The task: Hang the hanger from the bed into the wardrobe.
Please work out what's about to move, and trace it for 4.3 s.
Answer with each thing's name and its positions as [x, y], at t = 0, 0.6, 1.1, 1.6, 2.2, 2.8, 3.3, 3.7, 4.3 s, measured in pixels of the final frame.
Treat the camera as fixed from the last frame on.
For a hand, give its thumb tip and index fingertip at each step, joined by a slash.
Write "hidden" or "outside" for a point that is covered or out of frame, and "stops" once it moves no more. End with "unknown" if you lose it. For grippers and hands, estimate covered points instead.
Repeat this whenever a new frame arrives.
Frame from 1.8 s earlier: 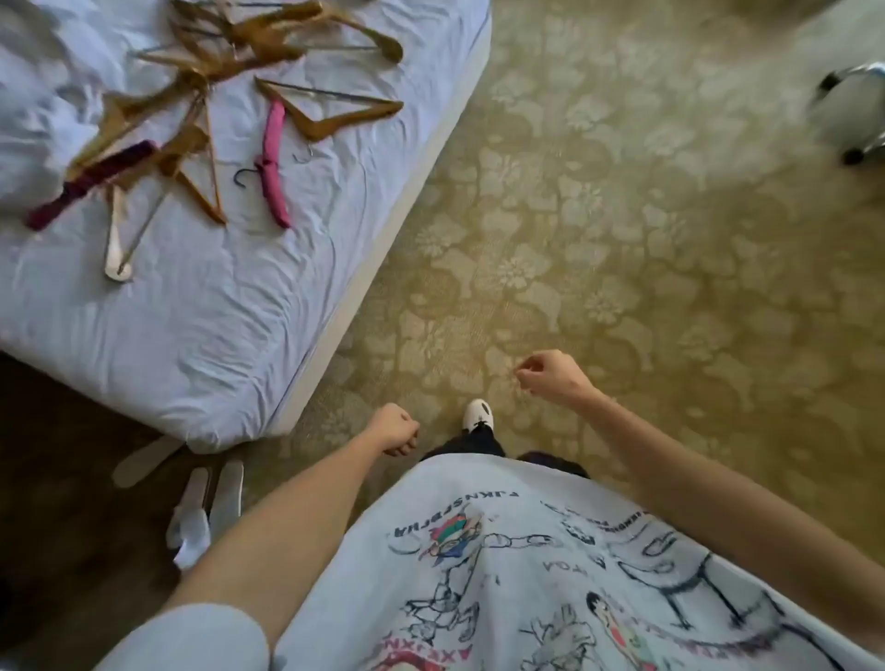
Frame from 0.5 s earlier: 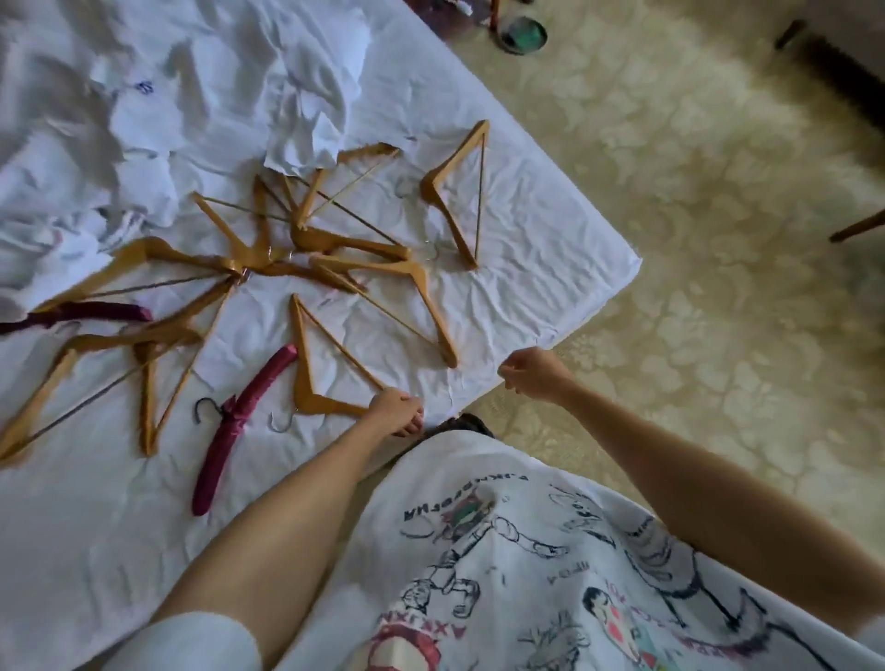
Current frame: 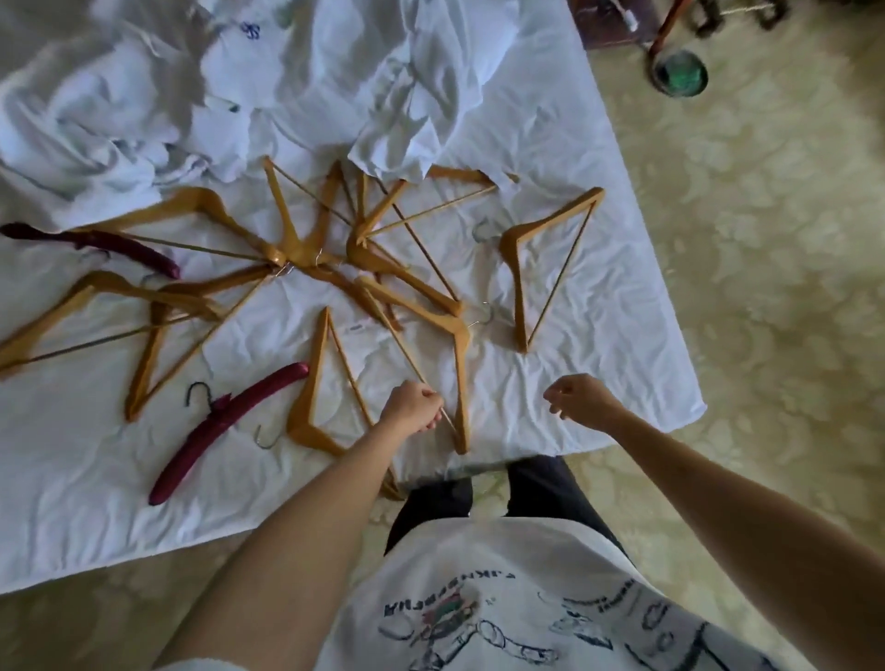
light wooden hanger with wide shoulders: [440, 336] [444, 333] [443, 328] [413, 331] outside outside hidden hidden hidden
brown wooden hanger with wide shoulders: [532, 252] [527, 249] [536, 251] [500, 282] [315, 626] hidden hidden hidden hidden
left hand: [437, 400]/[441, 414] [470, 349]/[458, 359] [465, 323]/[468, 340] [423, 300]/[449, 333] outside unknown
right hand: [552, 395]/[548, 402] [514, 305]/[520, 296] [532, 285]/[533, 292] [499, 293]/[514, 316] [295, 635]/[343, 645] outside unknown

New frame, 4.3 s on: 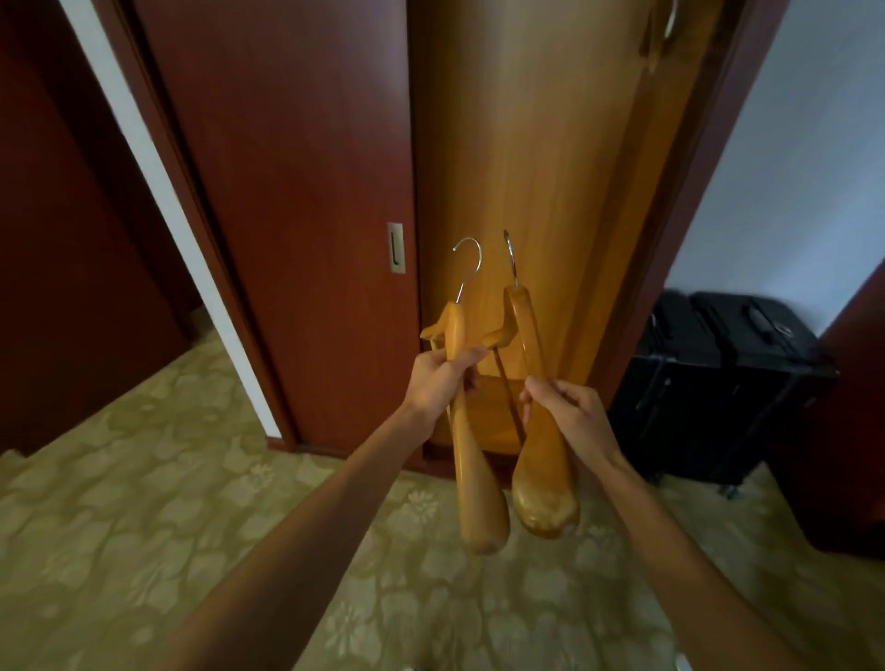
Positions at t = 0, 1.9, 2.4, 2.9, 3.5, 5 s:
light wooden hanger with wide shoulders: [460, 387] [596, 28] [629, 33] [628, 33] hidden hidden
brown wooden hanger with wide shoulders: [534, 387] hidden hidden [646, 30] hidden hidden
left hand: [485, 351]/[480, 376] outside/[608, 9] outside/[637, 15] [616, 16]/[612, 46] [576, 315]/[567, 319] outside

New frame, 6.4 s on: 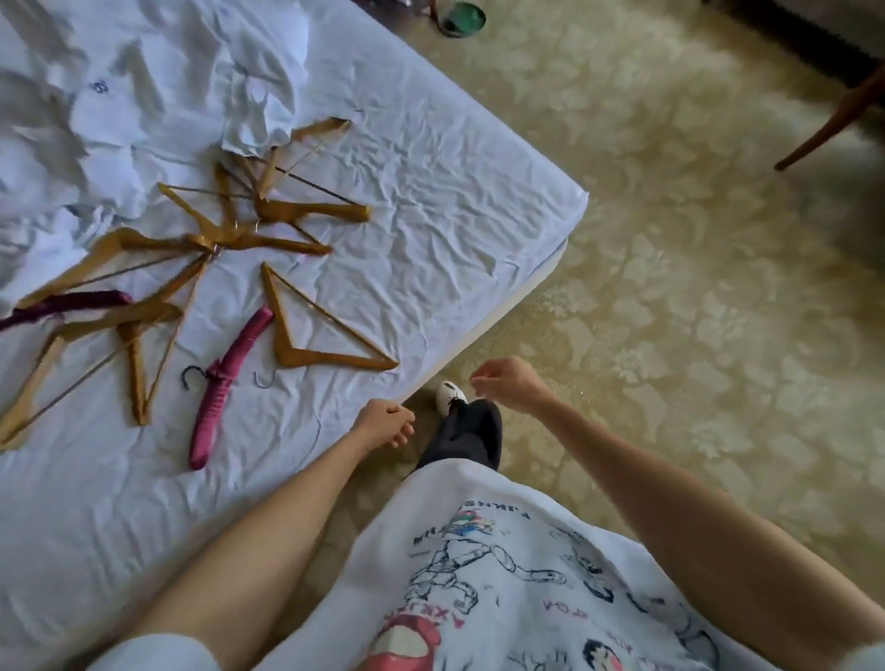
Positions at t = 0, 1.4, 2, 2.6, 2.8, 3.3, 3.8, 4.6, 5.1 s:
thin light wooden hanger: [228, 232] [228, 232] [228, 232] [253, 230] [260, 212] [253, 164] [204, 269] outside hidden
thick wooden suit hanger: [288, 202] [288, 202] [280, 196] [289, 179] [290, 172] [279, 98] [219, 149] outside hidden
left hand: [408, 413]/[412, 425] [294, 227]/[291, 235] [281, 233]/[269, 238] [278, 220]/[282, 221] [275, 199]/[292, 201] [247, 120]/[274, 126] [192, 187]/[238, 187] unknown
right hand: [477, 384]/[474, 388] [319, 192]/[314, 190] [313, 205]/[319, 205] [315, 191]/[323, 192] [314, 184]/[321, 184] [283, 96]/[305, 97] [203, 122]/[233, 132] unknown

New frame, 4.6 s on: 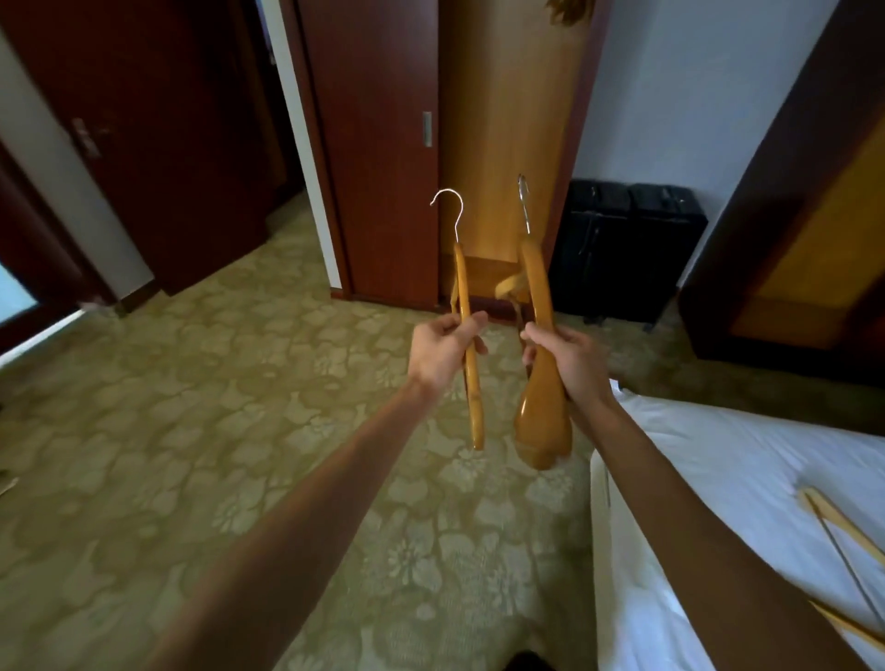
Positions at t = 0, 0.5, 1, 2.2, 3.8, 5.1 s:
thin light wooden hanger: [467, 332] [463, 223] [451, 154] [503, 34] [549, 1] [549, 15]
thick wooden suit hanger: [541, 346] [499, 227] [472, 158] [517, 42] [556, 6] [563, 24]
left hand: [481, 317]/[482, 339] [472, 206]/[469, 228] [458, 139]/[456, 157] [507, 21]/[507, 32] outside [539, 101]/[537, 101]
right hand: [525, 327]/[519, 339] [490, 210]/[486, 221] [465, 144]/[462, 149] [511, 26]/[507, 36] outside [542, 94]/[543, 96]

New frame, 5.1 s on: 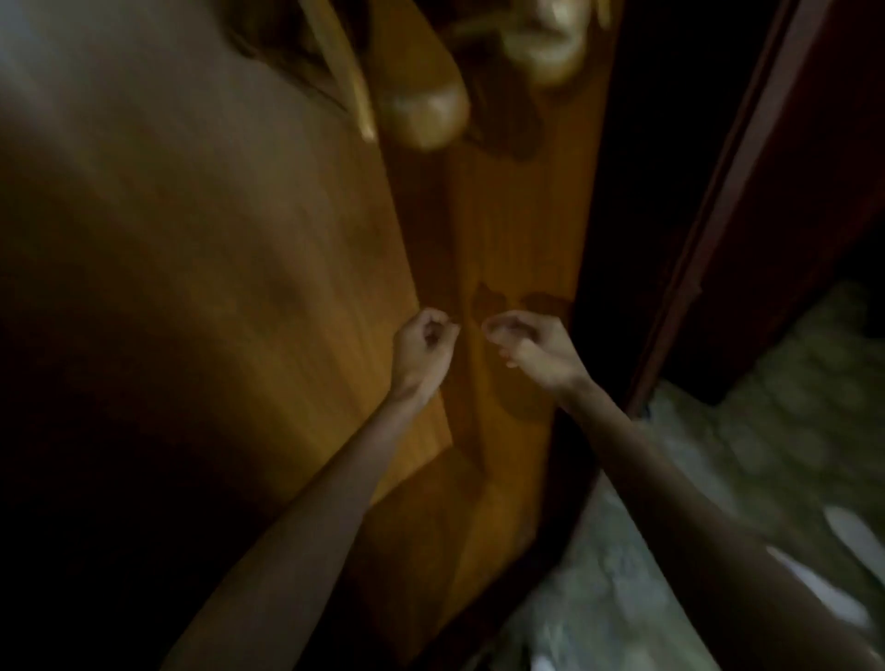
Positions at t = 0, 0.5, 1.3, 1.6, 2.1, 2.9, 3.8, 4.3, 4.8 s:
left hand: [452, 328]/[452, 335] [649, 661]/[635, 665] outside outside unknown
right hand: [486, 329]/[480, 325] outside outside unknown

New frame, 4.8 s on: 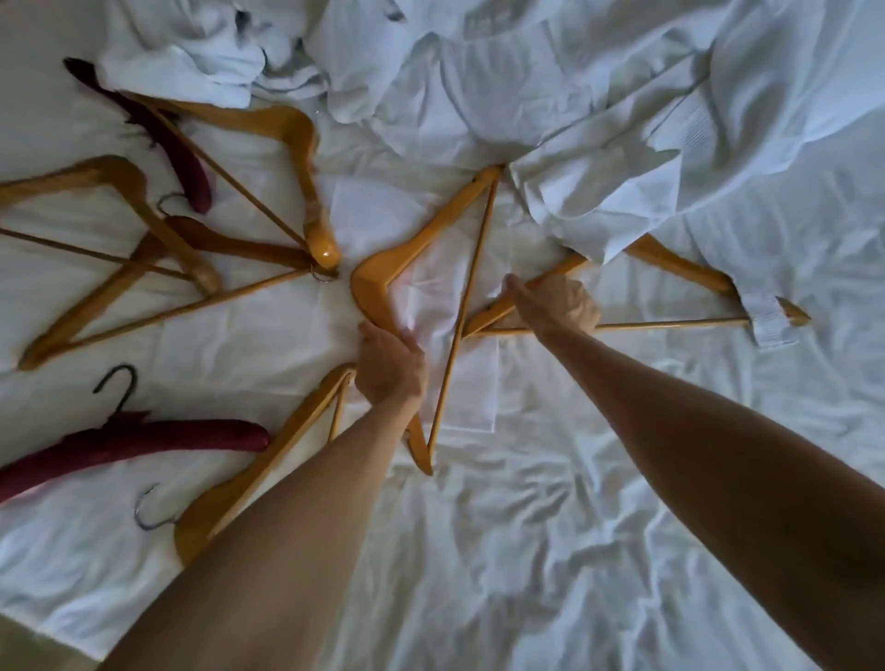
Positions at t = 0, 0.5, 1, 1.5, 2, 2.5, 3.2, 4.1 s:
flat notched wooden hanger: [401, 297] [423, 350] [419, 356] [375, 376] hidden hidden hidden hidden
flat notched wooden hanger: [629, 270] [584, 358] [571, 352] [617, 462] hidden hidden hidden hidden
left hand: [407, 324]/[374, 330] [434, 400]/[418, 413] [430, 387]/[440, 407] [434, 427]/[433, 471] unknown
right hand: [513, 273]/[538, 296] [507, 390]/[535, 426] [503, 389]/[518, 416] [608, 466]/[610, 521] unknown

